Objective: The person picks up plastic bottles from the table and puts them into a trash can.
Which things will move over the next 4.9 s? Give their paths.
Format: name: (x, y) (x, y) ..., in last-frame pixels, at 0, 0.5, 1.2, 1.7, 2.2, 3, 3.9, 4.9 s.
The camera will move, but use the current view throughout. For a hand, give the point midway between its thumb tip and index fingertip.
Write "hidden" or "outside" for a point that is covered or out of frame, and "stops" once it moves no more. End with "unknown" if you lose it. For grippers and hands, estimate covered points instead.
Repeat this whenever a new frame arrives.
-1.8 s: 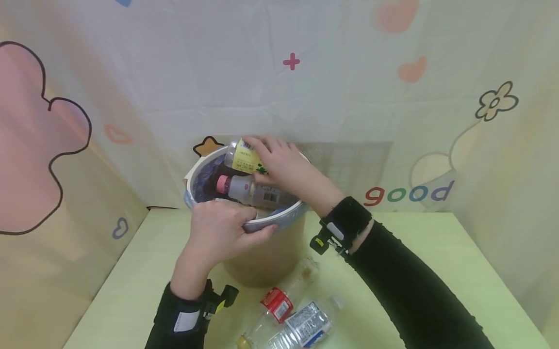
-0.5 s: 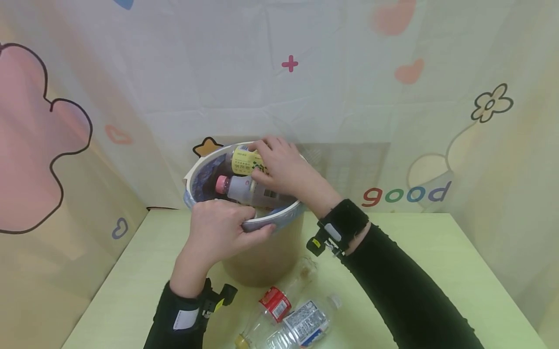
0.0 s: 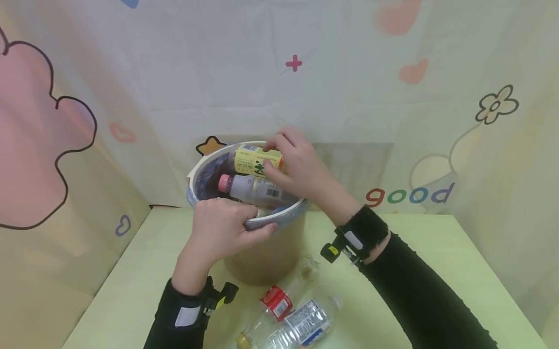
clear bottle with blue and white label: (302, 327) (302, 327) (302, 327) (295, 329) (296, 330) (302, 331) (351, 274) (292, 131)
right hand: (272, 158) (312, 213) (294, 317) (293, 320) (296, 322) (305, 322) (348, 267) (298, 139)

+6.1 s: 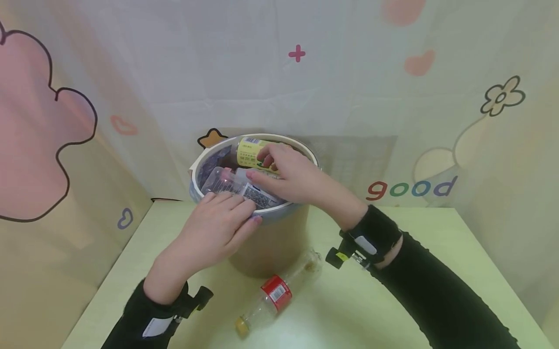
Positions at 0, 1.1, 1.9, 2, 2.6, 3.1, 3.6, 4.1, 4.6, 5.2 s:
clear bottle with red label and yellow cap: (278, 292) (278, 292) (277, 293) (277, 293) (278, 294) (279, 294) (284, 302) (299, 308) (329, 303) (369, 262)
right hand: (261, 169) (294, 263) (280, 285) (280, 285) (278, 287) (277, 290) (282, 296) (295, 304) (323, 298) (357, 257)

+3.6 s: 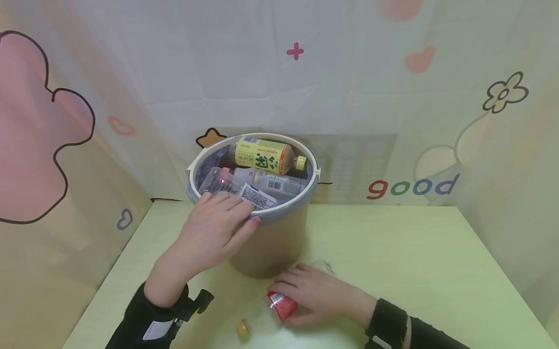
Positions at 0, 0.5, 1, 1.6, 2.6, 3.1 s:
clear bottle with red label and yellow cap: (284, 302) (299, 309) (330, 304) (370, 263) (345, 162) (281, 117)
right hand: (282, 297) (294, 305) (323, 299) (358, 257) (338, 165) (284, 118)

